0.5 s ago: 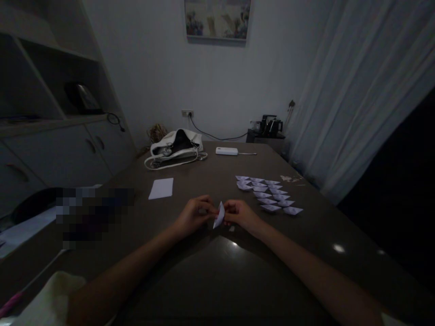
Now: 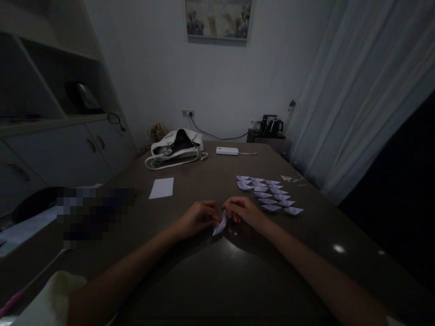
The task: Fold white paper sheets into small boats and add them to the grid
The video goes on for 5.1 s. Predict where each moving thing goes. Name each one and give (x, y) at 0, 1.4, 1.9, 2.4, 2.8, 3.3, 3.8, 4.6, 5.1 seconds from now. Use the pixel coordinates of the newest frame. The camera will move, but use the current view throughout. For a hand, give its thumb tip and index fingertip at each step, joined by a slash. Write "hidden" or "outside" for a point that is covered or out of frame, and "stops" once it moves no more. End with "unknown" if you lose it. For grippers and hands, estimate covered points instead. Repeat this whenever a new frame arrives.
folded white paper boat: (221, 225) (223, 213) (224, 213) (223, 211) (243, 189) (246, 192) stops
left hand: (220, 222)/(220, 225) (216, 217)/(218, 219) (215, 215)/(219, 216) (213, 213)/(217, 208) (214, 211)/(219, 207) (217, 214)/(220, 210) (218, 214)/(221, 211) (218, 214)/(220, 213) (213, 211)/(217, 208)
right hand: (225, 207)/(223, 210) (229, 208)/(230, 211) (231, 211)/(231, 212) (236, 209)/(234, 210) (255, 189)/(253, 189) (257, 191)/(255, 190) (257, 191)/(255, 190) (252, 193)/(251, 194) (249, 192)/(249, 193)

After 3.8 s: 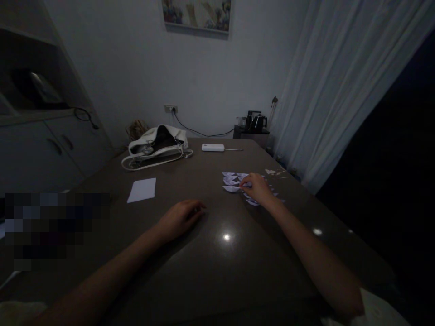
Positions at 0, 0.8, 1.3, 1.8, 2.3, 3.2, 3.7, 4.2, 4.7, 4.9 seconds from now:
left hand: (202, 213)/(206, 210) (202, 213)/(206, 211) (198, 210)/(202, 207) (146, 196)/(147, 188) (143, 201)/(144, 193) (143, 201)/(147, 194) (155, 196)/(156, 194) (149, 195)/(151, 195) (148, 196)/(151, 195) (148, 198)/(153, 192)
right hand: (242, 187)/(240, 185) (238, 189)/(236, 190) (235, 188)/(234, 189) (231, 190)/(231, 192) (228, 193)/(228, 195) stops

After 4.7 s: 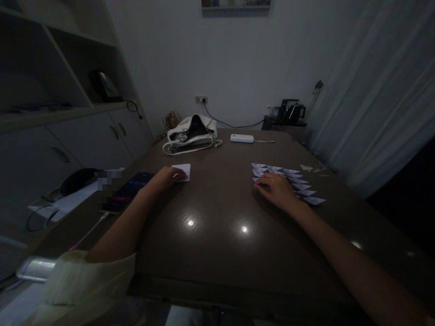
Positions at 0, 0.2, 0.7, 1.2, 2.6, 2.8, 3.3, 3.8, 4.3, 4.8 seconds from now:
white paper sheet: (181, 172) (182, 171) (202, 170) (231, 197) (237, 209) stops
left hand: (184, 176)/(186, 177) (184, 178)/(188, 174) (196, 173)/(203, 170) (227, 190)/(227, 183) (225, 217)/(229, 212) (226, 223)/(228, 214) (225, 223)/(229, 216) (225, 223)/(229, 216) (228, 212)/(231, 213) (230, 212)/(236, 208)
right hand: (257, 185)/(256, 187) (257, 185)/(256, 186) (249, 189)/(246, 181) (236, 194)/(237, 197) (253, 210)/(245, 211) (253, 211)/(244, 212) (248, 213)/(243, 212) (249, 213)/(239, 208) stops

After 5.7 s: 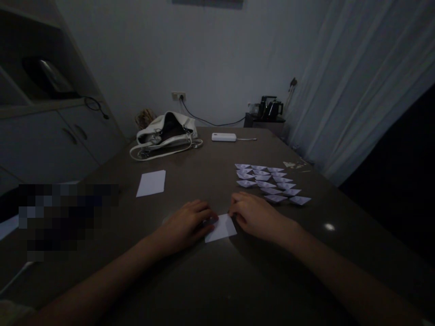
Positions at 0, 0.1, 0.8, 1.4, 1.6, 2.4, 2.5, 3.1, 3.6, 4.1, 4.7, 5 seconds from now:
left hand: (214, 225)/(219, 220) (215, 222)/(221, 219) (210, 222)/(212, 222) (204, 223)/(200, 224) (207, 224)/(201, 225) (207, 226)/(201, 225) (206, 226)/(201, 224) (206, 226)/(205, 221) (206, 227)/(211, 222) (210, 223)/(213, 229) (213, 216)/(211, 215) (213, 215)/(211, 215)
right hand: (238, 213)/(232, 218) (236, 214)/(232, 219) (236, 216)/(233, 220) (233, 217)/(232, 218) (218, 211)/(228, 212) (232, 210)/(237, 207) (232, 210)/(237, 208) (225, 218)/(225, 215) (222, 212)/(222, 210) (215, 215)/(218, 216) (211, 219)/(213, 220) (211, 215)/(210, 220)

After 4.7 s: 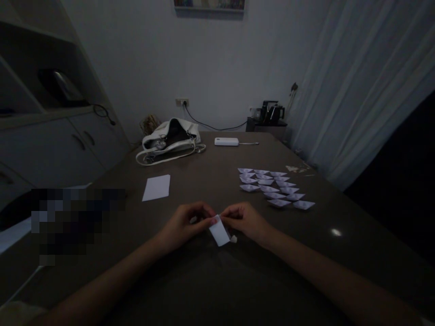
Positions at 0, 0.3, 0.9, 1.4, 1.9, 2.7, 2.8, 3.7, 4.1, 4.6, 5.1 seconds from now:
white paper sheet: (220, 231) (219, 232) (220, 228) (221, 229) (221, 224) (222, 221) (222, 221) (220, 223) (221, 224) (222, 221) (221, 220)
left hand: (218, 220)/(215, 219) (218, 220)/(215, 220) (217, 221)/(211, 221) (217, 223)/(211, 228) (218, 218)/(210, 216) (216, 217)/(213, 214) (216, 216)/(215, 211) (217, 215)/(215, 220) (217, 215)/(215, 221) (216, 214)/(212, 219) (218, 215)/(212, 225)
right hand: (215, 223)/(217, 224) (215, 220)/(214, 224) (217, 220)/(215, 220) (216, 220)/(214, 223) (220, 215)/(218, 218) (222, 212)/(219, 217) (222, 211)/(219, 216) (221, 213)/(219, 217) (221, 211)/(219, 214) stops

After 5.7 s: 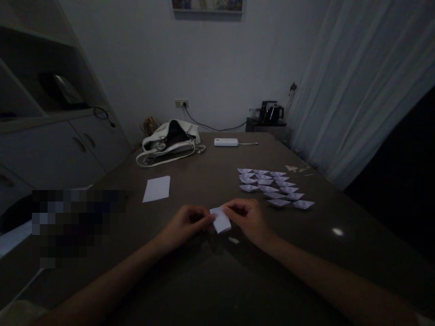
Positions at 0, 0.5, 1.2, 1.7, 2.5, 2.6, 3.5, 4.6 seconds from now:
white paper sheet: (220, 219) (221, 217) (221, 216) (221, 215) (222, 220) (223, 223) (225, 232) (215, 223)
left hand: (218, 217)/(213, 230) (219, 220)/(213, 230) (220, 225)/(212, 232) (220, 227)/(212, 234) (221, 232)/(214, 236) (220, 235)/(215, 238) (220, 241)/(212, 242) (218, 221)/(215, 236)
right hand: (222, 208)/(220, 211) (224, 206)/(221, 209) (224, 206)/(221, 209) (225, 205)/(222, 208) (215, 224)/(219, 219) (214, 229)/(220, 227) (218, 216)/(225, 231) (219, 216)/(213, 213)

